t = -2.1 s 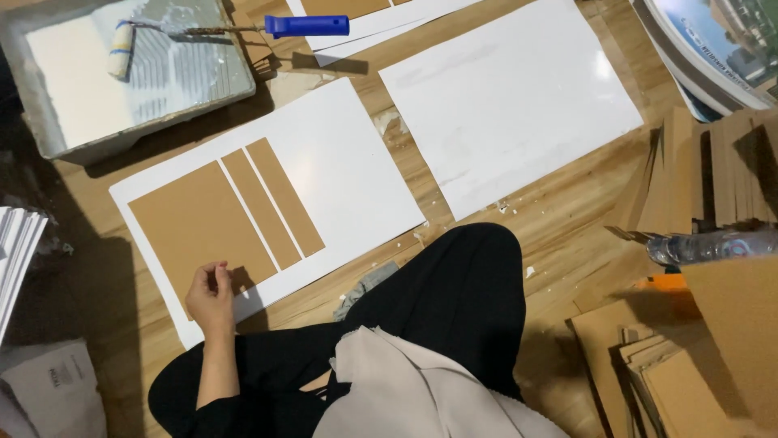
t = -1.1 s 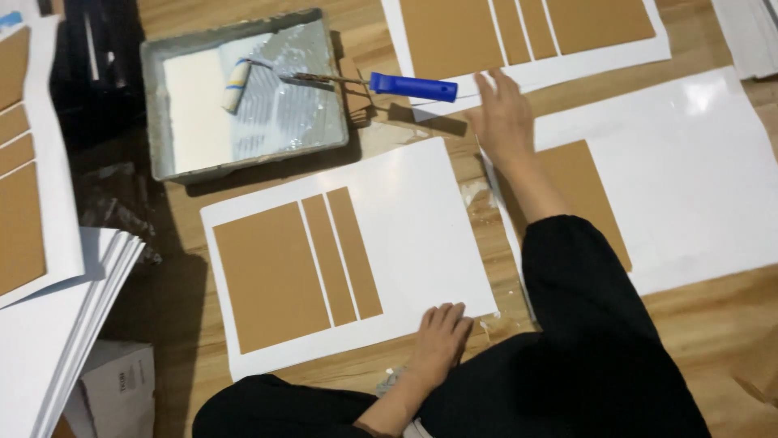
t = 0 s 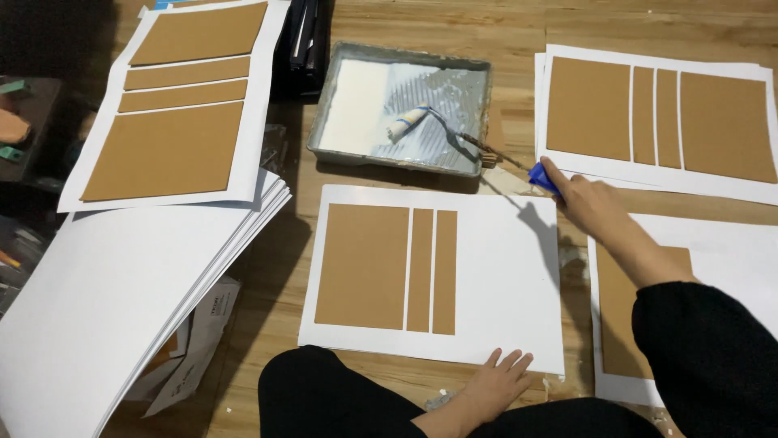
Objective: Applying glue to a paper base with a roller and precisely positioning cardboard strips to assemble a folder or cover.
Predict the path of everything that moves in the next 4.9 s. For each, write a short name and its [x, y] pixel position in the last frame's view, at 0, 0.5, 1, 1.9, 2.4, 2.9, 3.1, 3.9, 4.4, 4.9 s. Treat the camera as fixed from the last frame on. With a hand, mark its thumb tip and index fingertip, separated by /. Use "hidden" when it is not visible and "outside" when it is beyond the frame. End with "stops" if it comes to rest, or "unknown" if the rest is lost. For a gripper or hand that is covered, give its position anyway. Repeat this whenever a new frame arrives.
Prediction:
blue-handled glue roller: [477, 142] [479, 161] [777, 419] [716, 403] [692, 349] outside outside outside [767, 356] outside
left hand: [502, 396]/[532, 376] [509, 391]/[529, 373] [562, 380]/[580, 368] [592, 406]/[603, 382] [589, 401]/[588, 386] [588, 402]/[593, 387] [604, 422]/[609, 396] [594, 408]/[599, 391] stops
right hand: [560, 198]/[544, 159] [530, 238]/[531, 192] outside outside outside/[728, 426] outside outside outside outside outside

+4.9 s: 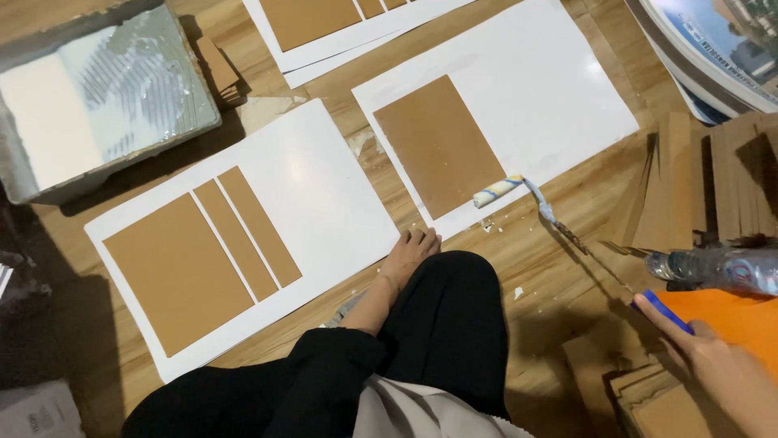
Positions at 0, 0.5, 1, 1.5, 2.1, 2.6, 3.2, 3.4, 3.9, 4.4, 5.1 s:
blue-handled glue roller: [581, 247] [543, 244] [533, 253] [469, 186] [142, 81] [152, 81] stops
large brown cardboard panel: [440, 146] [440, 146] [440, 146] [440, 146] [440, 146] [440, 146] [435, 150] [435, 142] [317, 142] [273, 201] [314, 196]
left hand: [435, 254]/[437, 237] [436, 257]/[436, 240] [432, 256]/[433, 237] [432, 256]/[433, 238] [404, 259]/[412, 249] [400, 302]/[395, 264] [397, 200]/[415, 207] [395, 195]/[412, 203] [346, 160]/[345, 167] [258, 241]/[257, 240] [272, 228]/[268, 231]
right hand: [666, 344]/[641, 292] [641, 353]/[615, 289] [652, 359]/[597, 296] [547, 264]/[515, 227] [298, 135]/[273, 93] [355, 82]/[348, 59] [492, 152]/[495, 152] [490, 151]/[495, 149] [379, 179]/[377, 179] [341, 180]/[347, 167] [360, 180]/[367, 177]

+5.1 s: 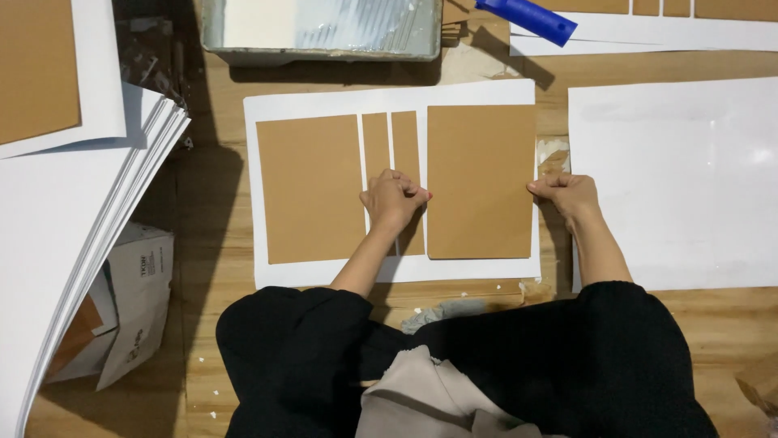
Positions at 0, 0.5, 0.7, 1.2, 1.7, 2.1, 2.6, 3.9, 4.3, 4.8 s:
left hand: [427, 196]/[420, 197] [424, 195]/[416, 200] [424, 195]/[417, 200] [422, 196]/[416, 202] [421, 196]/[415, 201] [421, 202]/[414, 186] [435, 249]/[422, 185] [431, 255]/[423, 188] [431, 256]/[420, 185] [415, 254]/[395, 189]
right hand: [527, 187]/[535, 186] [523, 182]/[530, 181] [522, 182]/[529, 181] [523, 181]/[530, 181] [522, 182]/[530, 181] [522, 182]/[530, 180] [521, 181]/[529, 180] [521, 183]/[527, 184] [524, 182]/[529, 184] [443, 133]/[438, 121]

